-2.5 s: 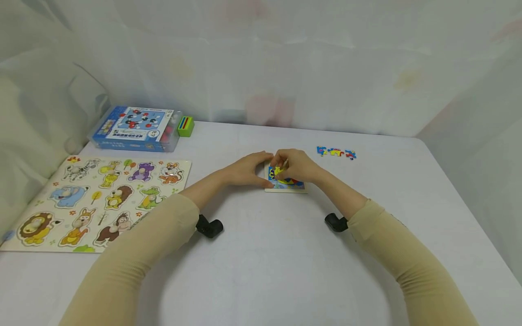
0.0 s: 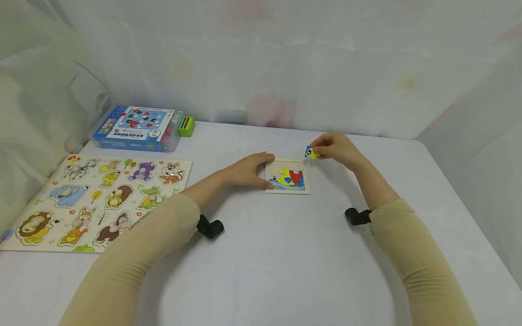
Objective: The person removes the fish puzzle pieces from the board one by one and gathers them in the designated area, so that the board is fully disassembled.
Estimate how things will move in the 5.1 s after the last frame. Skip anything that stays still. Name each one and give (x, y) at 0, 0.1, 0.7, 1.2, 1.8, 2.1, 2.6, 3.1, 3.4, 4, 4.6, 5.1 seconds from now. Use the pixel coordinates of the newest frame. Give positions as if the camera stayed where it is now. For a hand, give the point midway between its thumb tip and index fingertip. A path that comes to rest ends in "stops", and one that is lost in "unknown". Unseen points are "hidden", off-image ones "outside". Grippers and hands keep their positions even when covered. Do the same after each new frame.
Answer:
blue and yellow fish-eye puzzle piece: (311, 152) (312, 152) (322, 158) (324, 162) (324, 163) (324, 163) (328, 163) stops
right hand: (307, 148) (309, 149) (319, 154) (320, 158) (321, 159) (321, 159) (319, 153) (298, 158) (285, 166) (282, 172) stops

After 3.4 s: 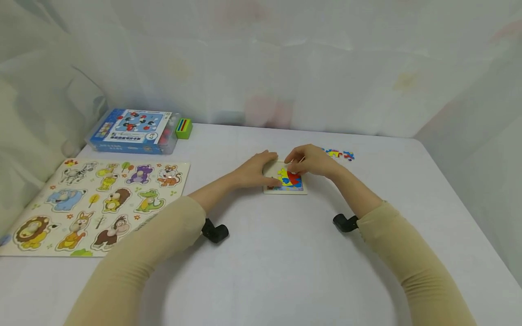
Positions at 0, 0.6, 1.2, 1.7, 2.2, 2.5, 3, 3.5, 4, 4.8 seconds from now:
yellow fish-body puzzle piece: (284, 177) (284, 177) (284, 176) (284, 176) (283, 175) (284, 175) (284, 174) (284, 174) (284, 172) (296, 161)
right hand: (282, 166) (279, 173) (279, 174) (279, 174) (279, 174) (279, 174) (279, 173) (280, 169) (278, 167) (292, 155)

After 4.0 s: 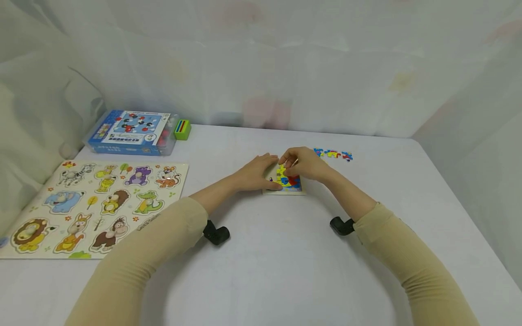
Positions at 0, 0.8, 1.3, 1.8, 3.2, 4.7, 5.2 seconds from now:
yellow fish-body puzzle piece: (282, 173) (294, 162) (311, 158) (325, 157) (332, 164) (332, 166) hidden
right hand: (277, 168) (291, 156) (307, 153) (322, 151) (333, 160) (322, 157) (299, 163)

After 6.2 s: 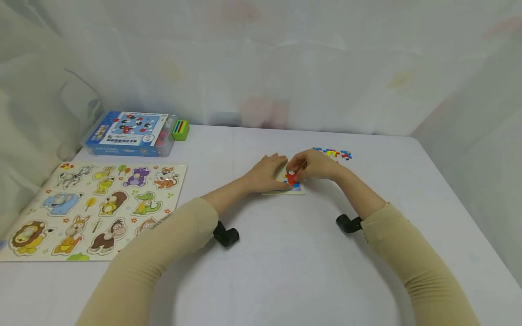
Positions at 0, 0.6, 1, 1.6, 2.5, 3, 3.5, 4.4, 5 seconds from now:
red fish-tail puzzle piece: (292, 177) (292, 177) (292, 177) (292, 177) (292, 177) (295, 172) (309, 166) (342, 162) (349, 162)
right hand: (287, 175) (286, 177) (286, 176) (287, 175) (286, 171) (289, 167) (303, 160) (337, 157) (344, 157)

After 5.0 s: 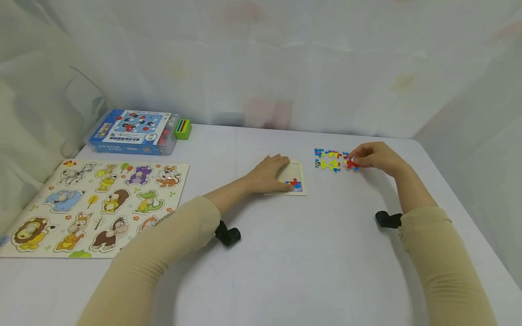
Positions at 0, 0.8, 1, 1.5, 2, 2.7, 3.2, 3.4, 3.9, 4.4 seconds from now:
right hand: (346, 159) (346, 163) (346, 163) (345, 161) (331, 156) (292, 162) (276, 170) (271, 175) (268, 182) (268, 184)

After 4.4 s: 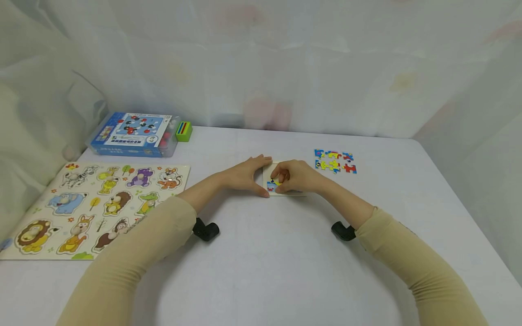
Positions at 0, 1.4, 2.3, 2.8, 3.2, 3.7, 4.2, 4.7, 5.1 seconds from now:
light blue corner puzzle piece: (272, 186) (272, 185) (272, 184) (272, 184) (275, 181) (294, 170) (311, 167) (318, 173) (318, 176)
right hand: (269, 185) (269, 185) (267, 180) (267, 178) (271, 171) (290, 162) (308, 161) (314, 166) (315, 170)

